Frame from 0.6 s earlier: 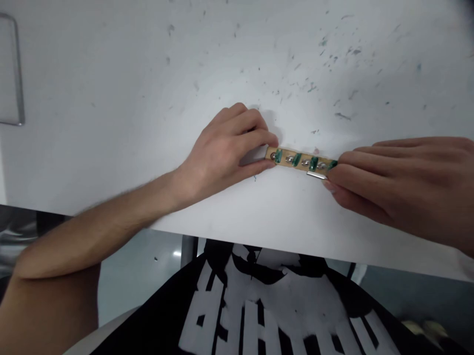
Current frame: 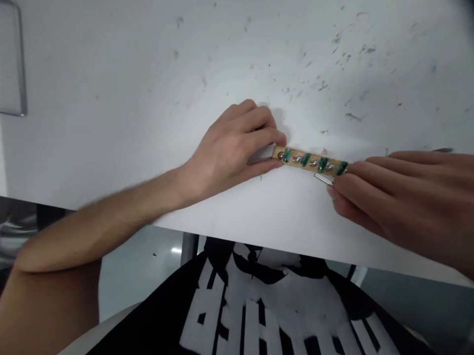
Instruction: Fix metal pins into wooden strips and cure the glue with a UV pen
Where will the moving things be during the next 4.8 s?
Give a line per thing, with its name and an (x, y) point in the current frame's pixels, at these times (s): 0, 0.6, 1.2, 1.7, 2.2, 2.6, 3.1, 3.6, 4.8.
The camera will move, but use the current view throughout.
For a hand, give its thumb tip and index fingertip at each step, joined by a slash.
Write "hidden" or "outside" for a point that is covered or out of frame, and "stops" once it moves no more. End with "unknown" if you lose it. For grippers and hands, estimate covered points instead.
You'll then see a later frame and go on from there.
small silver metal rod: (324, 179) (324, 180) (320, 185) (331, 162) (328, 161) (320, 165) (323, 163) (315, 171) (297, 164)
right hand: (340, 194)/(368, 201) (330, 195)/(357, 205) (336, 197)/(363, 210) (343, 179)/(372, 183) (334, 177)/(364, 176) (329, 184)/(366, 185) (333, 180)/(370, 181) (330, 186)/(362, 189) (316, 178)/(351, 180)

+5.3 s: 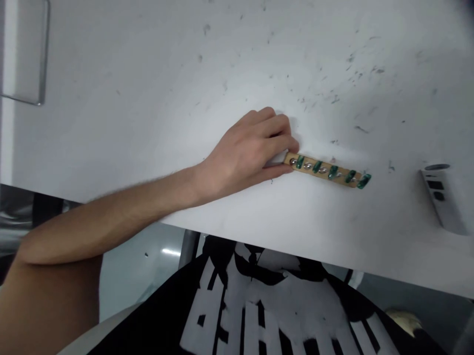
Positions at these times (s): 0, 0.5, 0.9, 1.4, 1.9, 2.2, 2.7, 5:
wooden strip with green nail tips: (327, 171) (331, 167) (344, 189) (343, 191) (341, 192) (337, 189) stops
white UV pen: (447, 199) (447, 199) (447, 199) (447, 199) (447, 199) (447, 199) (447, 199) outside
left hand: (295, 168)/(293, 156) (290, 163)/(292, 151) (287, 173)/(294, 163) (287, 176)/(290, 162) (294, 176)/(294, 163) (285, 172)/(285, 159) (240, 235)/(226, 235) (251, 206)/(249, 196)

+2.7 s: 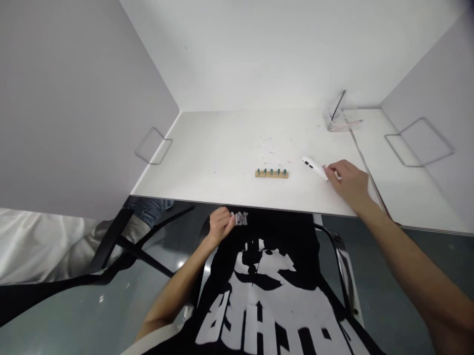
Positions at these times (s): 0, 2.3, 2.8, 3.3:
small silver metal rod: (326, 167) (308, 156) (308, 156) hidden
white UV pen: (315, 168) (375, 150) (351, 144) (313, 160)
left hand: (234, 211)/(228, 224) (252, 227)/(250, 221) (253, 224)/(251, 215) (250, 219)/(248, 214)
right hand: (330, 169)/(331, 171) (391, 153)/(374, 154) (354, 150)/(356, 154) (310, 167)/(313, 158)

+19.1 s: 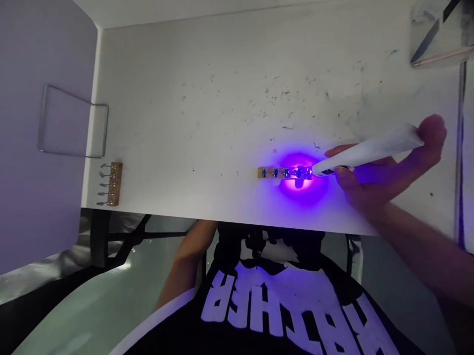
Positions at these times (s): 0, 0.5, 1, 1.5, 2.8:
right hand: (316, 183)/(428, 137) (317, 180)/(428, 136) (319, 178)/(416, 142) (316, 184)/(428, 139) (318, 178)/(427, 139)

